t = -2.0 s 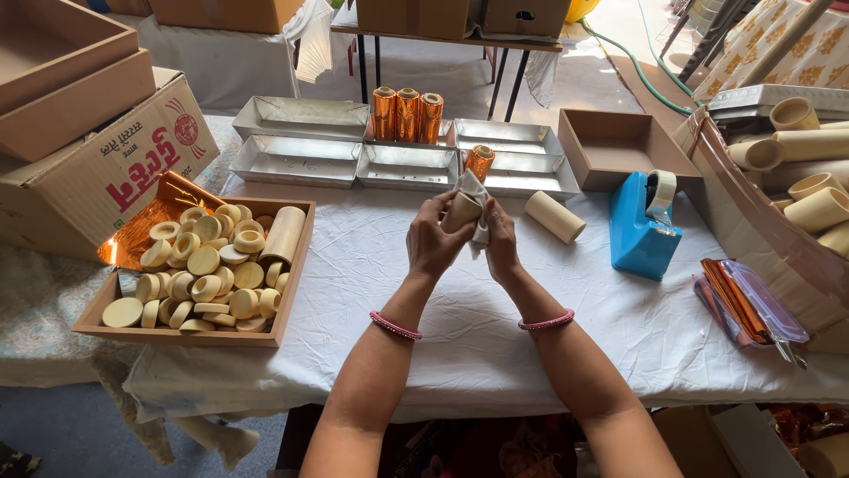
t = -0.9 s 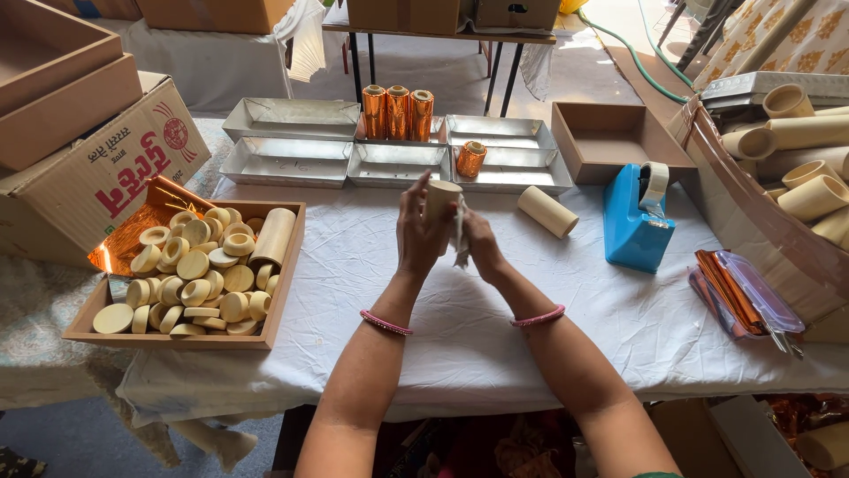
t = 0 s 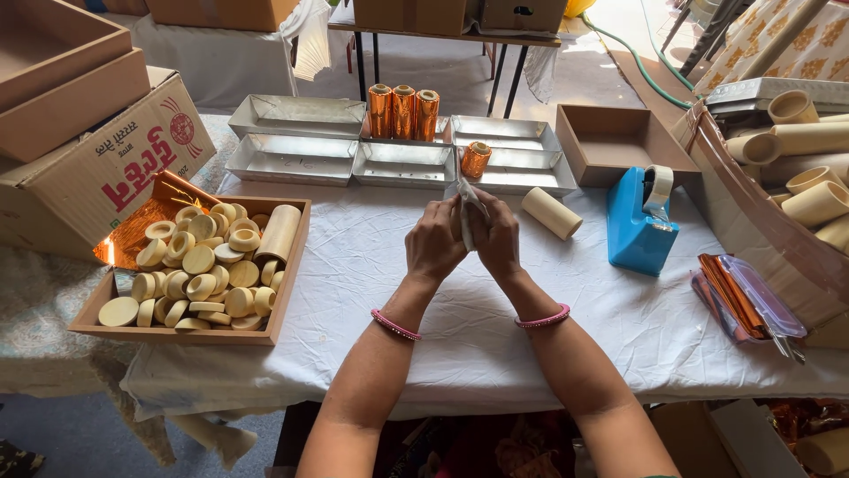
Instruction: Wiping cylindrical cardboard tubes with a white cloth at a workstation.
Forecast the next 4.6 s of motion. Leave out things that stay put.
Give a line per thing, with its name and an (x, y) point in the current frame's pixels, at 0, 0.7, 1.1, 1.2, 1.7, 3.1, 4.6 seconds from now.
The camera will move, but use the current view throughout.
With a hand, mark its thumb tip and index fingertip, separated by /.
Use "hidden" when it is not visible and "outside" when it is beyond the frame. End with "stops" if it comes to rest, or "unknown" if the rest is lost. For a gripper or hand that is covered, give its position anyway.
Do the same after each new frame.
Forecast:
beige cardboard tube: (456, 222) (459, 226) (484, 227) (479, 224) (457, 241) (454, 238) (462, 227)
white wiping cloth: (467, 212) (470, 214) (507, 215) (499, 213) (463, 209) stops
left hand: (476, 229)/(458, 200) (483, 234)/(466, 205) (496, 246)/(485, 208) (491, 232)/(477, 203) (452, 206)/(458, 202) (460, 209)/(461, 208) (474, 221)/(462, 212)
right hand: (471, 206)/(471, 194) (473, 205)/(467, 192) (514, 187)/(469, 191) (515, 193)/(478, 184) (465, 212)/(460, 185) (476, 208)/(469, 193) (478, 202)/(465, 203)

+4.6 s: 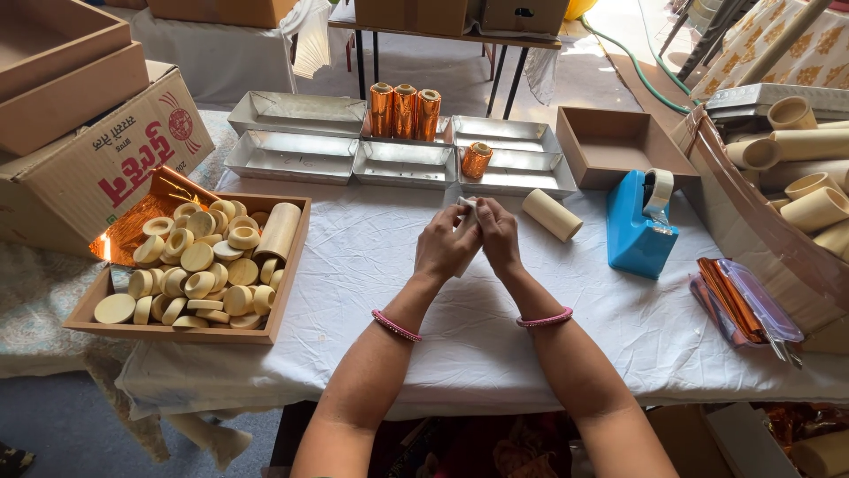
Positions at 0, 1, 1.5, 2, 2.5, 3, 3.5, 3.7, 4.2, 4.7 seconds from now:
beige cardboard tube: (464, 226) (445, 226) (418, 214) (432, 209) (422, 199) (415, 208) (436, 229) (439, 234) (445, 214) (461, 207)
white wiping cloth: (468, 210) (456, 217) (438, 218) (456, 208) (460, 225) (433, 203) (448, 232) (456, 230) (477, 201) (496, 206)
left hand: (476, 219)/(464, 211) (442, 203)/(433, 190) (401, 193)/(398, 200) (426, 195)/(412, 194) (443, 202)/(395, 176) (421, 192)/(411, 204) (439, 201)/(432, 207) (434, 199)/(431, 209) (427, 193)/(425, 204) (467, 218)/(445, 188)
right hand: (480, 201)/(467, 201) (463, 217)/(465, 192) (442, 230)/(435, 210) (460, 220)/(456, 201) (466, 210)/(455, 202) (426, 237)/(431, 201) (438, 252)/(446, 204) (432, 266)/(436, 223) (456, 218)/(461, 197) (503, 192)/(493, 193)

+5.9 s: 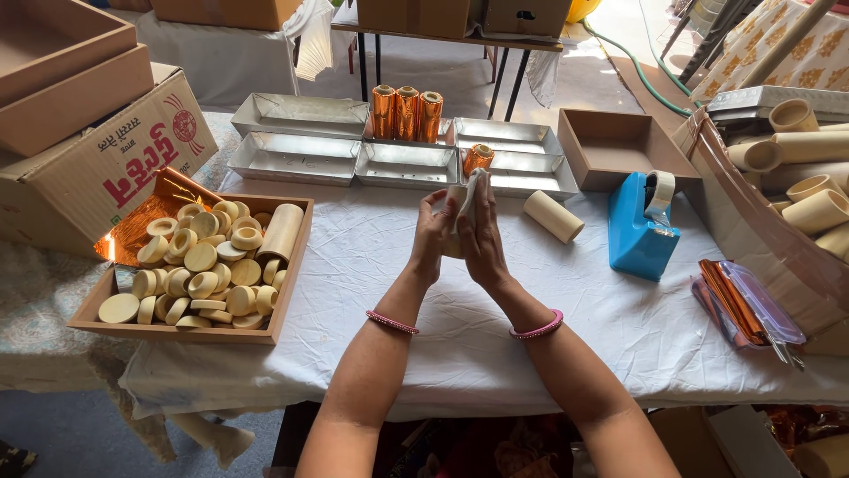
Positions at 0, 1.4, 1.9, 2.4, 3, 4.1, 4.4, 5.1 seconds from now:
beige cardboard tube: (454, 226) (440, 225) (449, 237) (413, 206) (426, 214) (441, 225) (425, 205) (418, 205)
white wiping cloth: (468, 197) (451, 191) (462, 205) (423, 199) (442, 199) (451, 199) (425, 216) (424, 228)
left hand: (446, 199)/(448, 194) (427, 197)/(435, 193) (435, 203)/(450, 203) (399, 200)/(418, 195) (412, 199)/(429, 195) (433, 200)/(436, 194) (402, 195)/(419, 194) (400, 194)/(407, 191)
right hand: (462, 220)/(475, 179) (445, 228)/(456, 189) (452, 217)/(463, 196) (422, 251)/(416, 214) (423, 242)/(417, 214) (451, 223)/(458, 188) (427, 245)/(423, 222) (422, 248)/(425, 237)

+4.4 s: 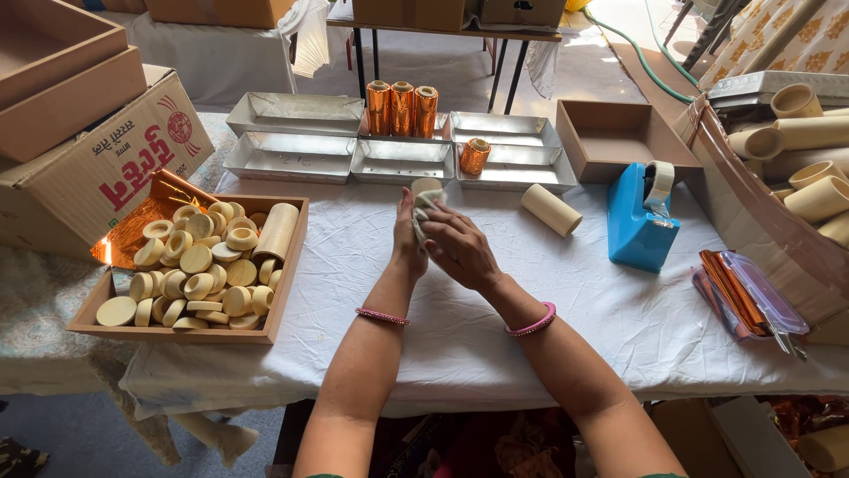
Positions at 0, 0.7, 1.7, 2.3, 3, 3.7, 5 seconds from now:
beige cardboard tube: (426, 202) (419, 202) (451, 228) (452, 228) (443, 222) (446, 222) (459, 218)
white wiping cloth: (426, 214) (425, 226) (470, 194) (466, 196) (459, 198) (457, 198) (480, 203)
left hand: (402, 193)/(420, 192) (400, 192)/(408, 189) (450, 201)/(462, 206) (445, 201)/(450, 195) (433, 198)/(440, 191) (439, 203)/(444, 198) (478, 238)/(455, 202)
right hand: (428, 242)/(424, 220) (423, 246)/(426, 234) (464, 216)/(472, 181) (464, 215)/(461, 186) (454, 223)/(458, 193) (457, 222)/(457, 192) (473, 212)/(475, 195)

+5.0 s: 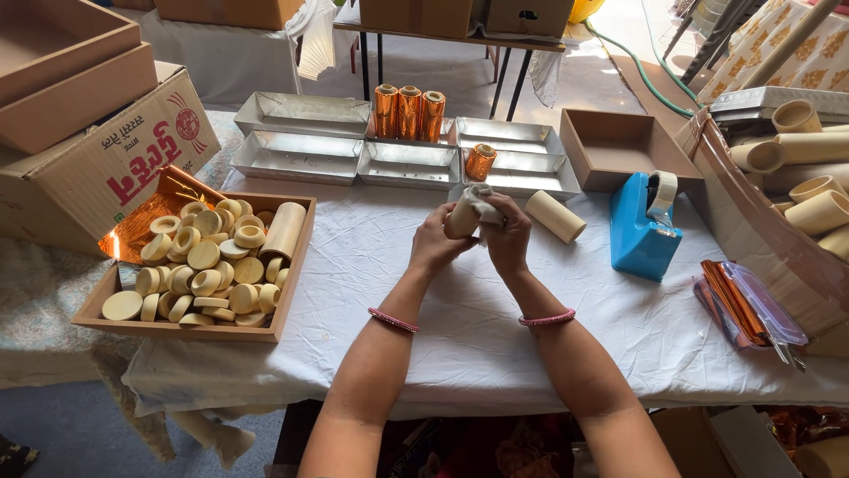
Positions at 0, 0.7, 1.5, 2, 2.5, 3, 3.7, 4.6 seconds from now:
beige cardboard tube: (462, 219) (443, 215) (447, 207) (453, 224) (400, 212) (425, 213) stops
white wiping cloth: (483, 204) (459, 215) (462, 246) (467, 187) (418, 227) (456, 225) (462, 214) (440, 205)
left hand: (480, 239)/(457, 203) (454, 214)/(444, 197) (457, 220)/(437, 185) (447, 198)/(445, 184) (377, 197)/(382, 195) (418, 192)/(404, 187) (422, 192)/(395, 195) (419, 192)/(416, 206)
right hand: (476, 213)/(478, 197) (450, 228)/(457, 204) (475, 210)/(446, 214) (459, 220)/(469, 179) (437, 247)/(420, 233) (453, 229)/(448, 205) (459, 228)/(453, 214) (433, 254)/(427, 206)

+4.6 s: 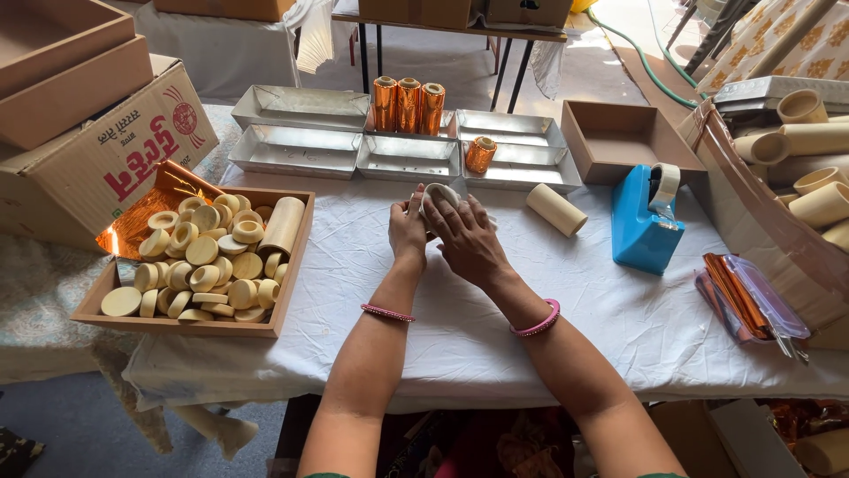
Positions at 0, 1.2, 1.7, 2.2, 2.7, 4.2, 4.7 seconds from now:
beige cardboard tube: (422, 207) (439, 227) (431, 225) (437, 224) (433, 224) (426, 221) (434, 218)
white wiping cloth: (442, 199) (455, 231) (442, 222) (454, 235) (453, 249) (440, 222) (459, 244)
right hand: (435, 249)/(429, 200) (429, 257)/(435, 197) (428, 252)/(431, 197) (430, 249)/(429, 203) (426, 251)/(429, 201) (433, 253)/(426, 203) (447, 221)/(444, 199)

